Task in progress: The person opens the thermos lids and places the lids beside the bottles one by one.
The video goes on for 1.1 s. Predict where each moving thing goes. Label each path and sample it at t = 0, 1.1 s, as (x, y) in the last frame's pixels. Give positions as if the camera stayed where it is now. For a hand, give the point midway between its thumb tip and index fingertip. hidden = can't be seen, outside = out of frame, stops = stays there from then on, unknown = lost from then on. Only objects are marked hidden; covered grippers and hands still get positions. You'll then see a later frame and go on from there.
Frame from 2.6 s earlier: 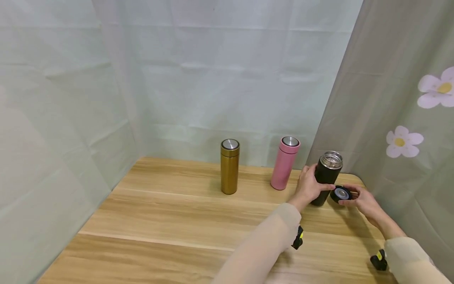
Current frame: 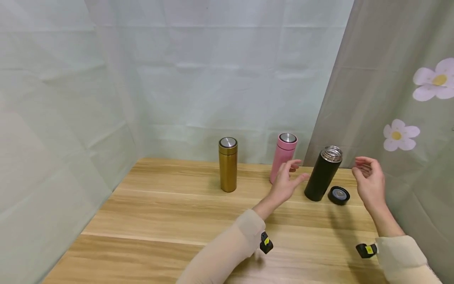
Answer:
left hand: (297, 168) (274, 160)
right hand: (348, 163) (328, 163)

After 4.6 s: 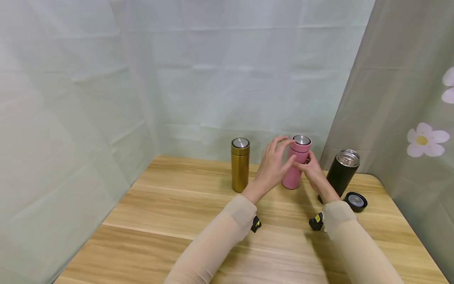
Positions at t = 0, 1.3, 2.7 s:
pink thermos bottle: (295, 168) (294, 170) (282, 183)
pink thermos lid with silver top: (301, 143) (300, 145) (289, 153)
left hand: (288, 148) (290, 144) (274, 149)
right hand: (290, 155) (289, 157) (275, 167)

